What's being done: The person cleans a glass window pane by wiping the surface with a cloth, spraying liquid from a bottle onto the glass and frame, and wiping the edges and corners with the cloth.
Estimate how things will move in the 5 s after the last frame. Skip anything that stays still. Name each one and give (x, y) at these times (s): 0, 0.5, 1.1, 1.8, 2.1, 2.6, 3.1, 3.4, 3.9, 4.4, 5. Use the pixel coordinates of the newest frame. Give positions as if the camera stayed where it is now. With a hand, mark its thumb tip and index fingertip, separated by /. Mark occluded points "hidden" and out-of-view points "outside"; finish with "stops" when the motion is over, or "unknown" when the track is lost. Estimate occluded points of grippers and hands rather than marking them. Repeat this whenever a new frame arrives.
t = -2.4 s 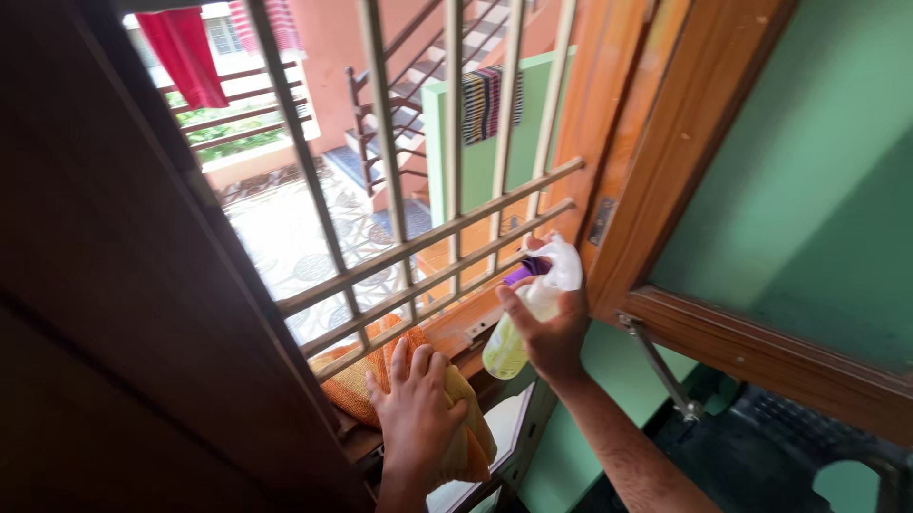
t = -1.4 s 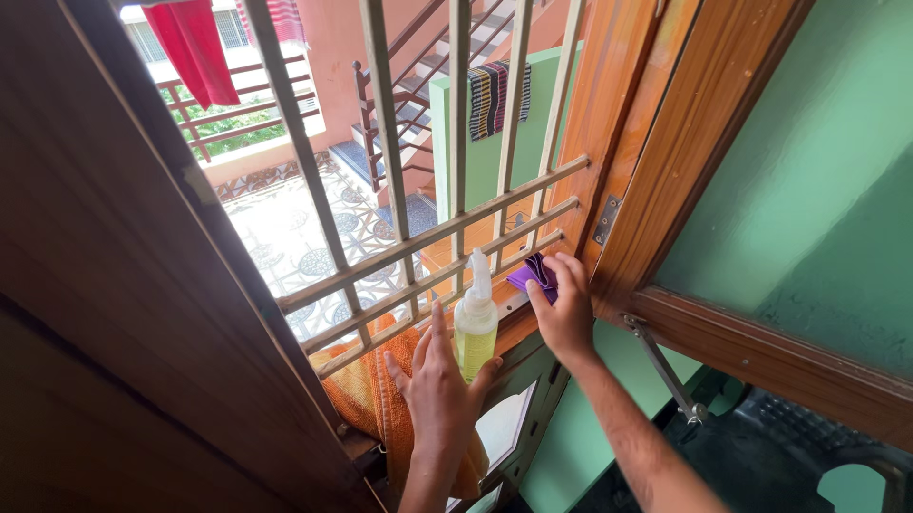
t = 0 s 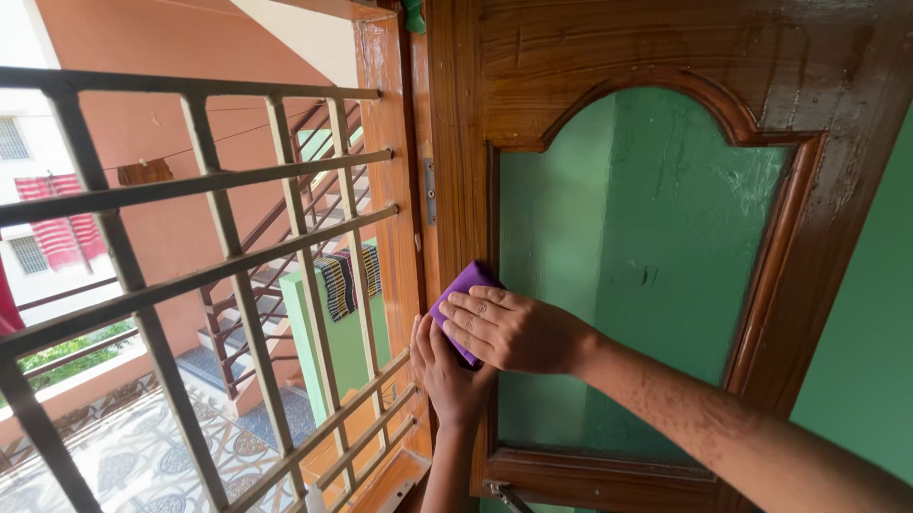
purple cloth: (465, 306) (465, 231) (481, 182) (482, 137) (497, 70) (465, 47) (571, 52) (613, 44) (688, 34) (677, 54) (804, 12)
left hand: (499, 348)/(436, 312) (498, 346)/(435, 314) (500, 342)/(439, 310) (499, 333)/(435, 299) (515, 277)/(458, 232) (502, 254)/(469, 212) (502, 256)/(467, 213) (503, 256)/(469, 214) (569, 276)/(553, 228) (585, 279)/(560, 230) (581, 282)/(558, 233)
right hand: (471, 325)/(445, 316) (472, 247)/(441, 235) (463, 209)/(441, 183) (478, 154)/(449, 137) (497, 91)/(464, 68) (466, 70)/(428, 40) (548, 75)/(531, 41) (585, 66)/(576, 23) (665, 54)/outside (651, 73)/(636, 29) (778, 40)/outside

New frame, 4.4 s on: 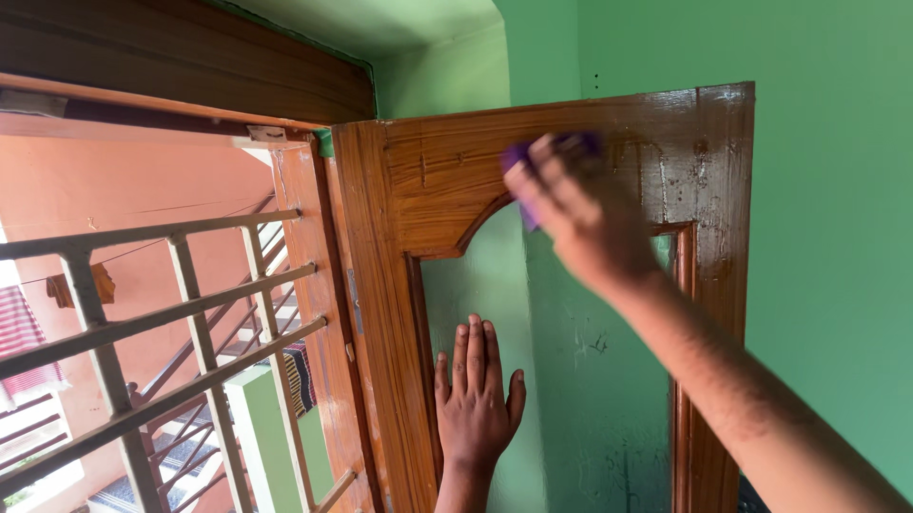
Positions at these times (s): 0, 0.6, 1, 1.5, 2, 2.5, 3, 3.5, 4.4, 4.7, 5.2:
purple cloth: (548, 174) (640, 135) (578, 158) (596, 151) (613, 150) (681, 160) (688, 199) (699, 175) (683, 122) (698, 188) (714, 181)
wooden window shutter with glass pane: (549, 339) (549, 339) (549, 339) (549, 339) (531, 321) (528, 319) (516, 316) (526, 315) (529, 315) (528, 309) (521, 314)
left hand: (513, 369)/(483, 324) (511, 372)/(482, 326) (510, 362)/(483, 317) (605, 202)/(631, 122) (638, 192)/(645, 124) (705, 198)/(699, 125) (707, 235)/(732, 178) (720, 204)/(742, 150) (702, 157)/(729, 104) (719, 225)/(739, 169) (732, 207)/(756, 153)
right hand: (531, 188)/(509, 158) (629, 153)/(615, 107) (557, 201)/(579, 153) (735, 194)/(748, 163) (738, 260)/(726, 302) (736, 260)/(724, 302) (736, 260)/(713, 300) (734, 261)/(711, 300) (741, 259)/(726, 301) (742, 254)/(711, 287) (734, 257)/(698, 286)

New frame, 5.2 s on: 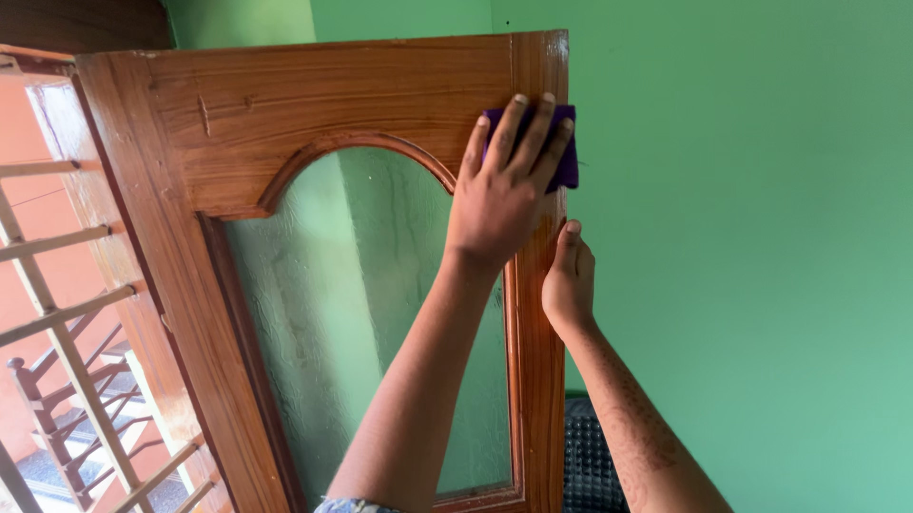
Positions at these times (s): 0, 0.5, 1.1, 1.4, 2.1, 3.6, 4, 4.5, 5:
purple cloth: (532, 147) (530, 217) (280, 88) (168, 141) (216, 282) (379, 204) (448, 332) (416, 240) (414, 382)
wooden window shutter with glass pane: (378, 285) (379, 283) (406, 298) (401, 305) (399, 300) (399, 301) (393, 295) (392, 297) (383, 302)
left hand: (551, 174)/(567, 117) (535, 239)/(561, 197) (315, 110)/(299, 46) (209, 175)/(177, 106) (251, 297)/(224, 250) (393, 223)/(401, 181) (453, 342)/(470, 310) (434, 262)/(445, 216) (428, 393)/(441, 357)
right hand: (572, 225)/(547, 253) (588, 229)/(538, 222) (581, 231)/(569, 269) (582, 228)/(577, 267) (580, 222)/(583, 262) (580, 224)/(564, 261) (577, 223)/(569, 262) (578, 224)/(554, 252) (572, 227)/(571, 267)

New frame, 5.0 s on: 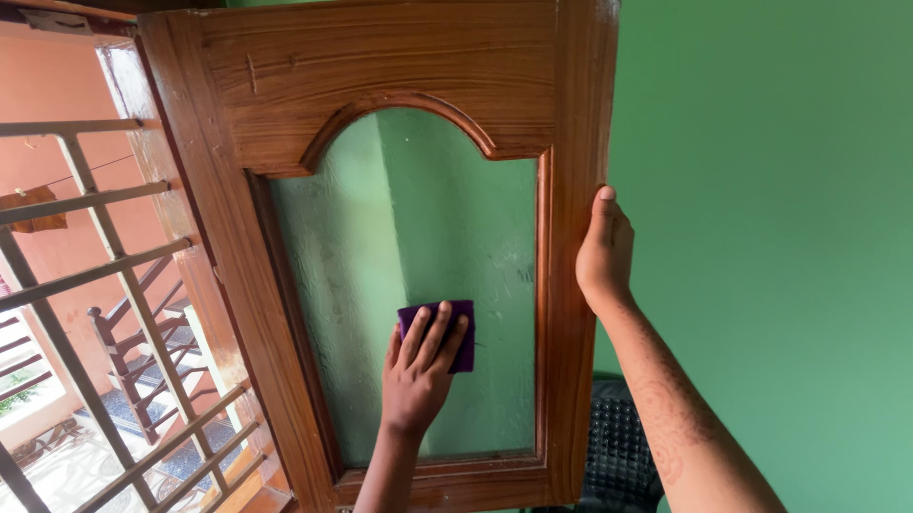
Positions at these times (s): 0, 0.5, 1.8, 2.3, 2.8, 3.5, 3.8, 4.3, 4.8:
purple cloth: (437, 336) (422, 227) (406, 294) (385, 257) (385, 253) (363, 227) (373, 229) (402, 230) (439, 220)
left hand: (450, 348)/(464, 314) (439, 252)/(449, 204) (388, 327)/(343, 267) (397, 341)/(344, 284) (404, 346)/(357, 286) (414, 343)/(373, 287) (411, 339)/(375, 285) (414, 329)/(382, 277) (403, 310)/(390, 269)
right hand: (608, 191)/(603, 234) (608, 189)/(596, 230) (398, 319)/(367, 288) (391, 265)/(336, 259) (385, 270)/(341, 257) (348, 266)/(319, 221) (358, 269)/(332, 226) (397, 253)/(368, 232) (419, 253)/(419, 232)

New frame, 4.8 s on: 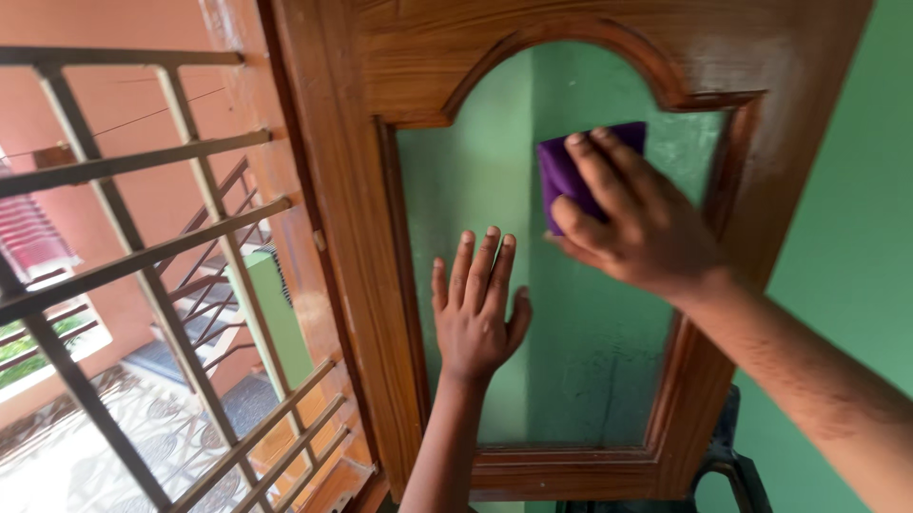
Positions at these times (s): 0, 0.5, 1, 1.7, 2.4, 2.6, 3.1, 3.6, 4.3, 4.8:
purple cloth: (585, 177) (613, 206) (727, 224) (706, 285) (700, 300) (693, 301) (712, 249) (736, 161) (736, 158) outside
wooden window shutter with glass pane: (545, 228) (542, 220) (555, 202) stops
left hand: (518, 282)/(508, 235) (541, 229)/(545, 187) (663, 230)/(674, 168) (657, 234)/(669, 175) (654, 242)/(668, 187) (654, 240)/(667, 189) (662, 236)/(670, 183) (654, 242)/(668, 191) (651, 240)/(665, 190) (655, 246)/(671, 194)
right hand: (548, 216)/(566, 191) (597, 222)/(594, 195) (708, 253)/(725, 195) (685, 294)/(701, 251) (668, 309)/(697, 270) (664, 316)/(693, 269) (687, 263)/(725, 212) (708, 188)/(752, 120) (712, 181)/(754, 117) outside

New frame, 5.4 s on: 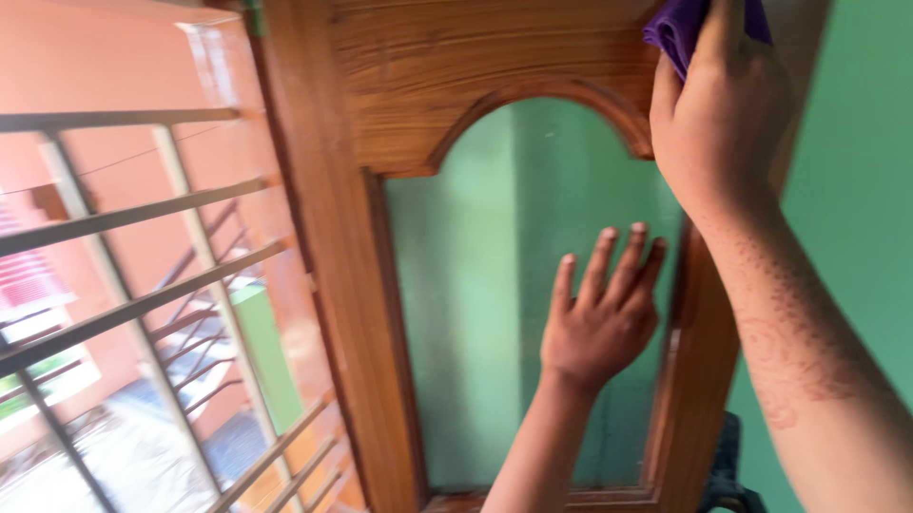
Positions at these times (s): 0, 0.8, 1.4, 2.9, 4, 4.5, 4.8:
purple cloth: (699, 29) (363, 111) (329, 114) (434, 207) (534, 283) (564, 248) (612, 243)
wooden window shutter with glass pane: (528, 271) (550, 280) (554, 275) (543, 280) (557, 273) (533, 265) (524, 256)
left hand: (642, 290)/(659, 239) (516, 310)/(502, 259) (519, 308)/(504, 262) (509, 307)/(492, 268) (535, 339)/(548, 292) (588, 298)/(584, 226) (644, 286)/(646, 229)
right hand: (683, 53)/(719, 3) (353, 147)/(324, 75) (323, 151)/(282, 78) (446, 231)/(412, 175) (537, 360)/(529, 308) (711, 297)/(722, 286) (712, 299)/(724, 290)

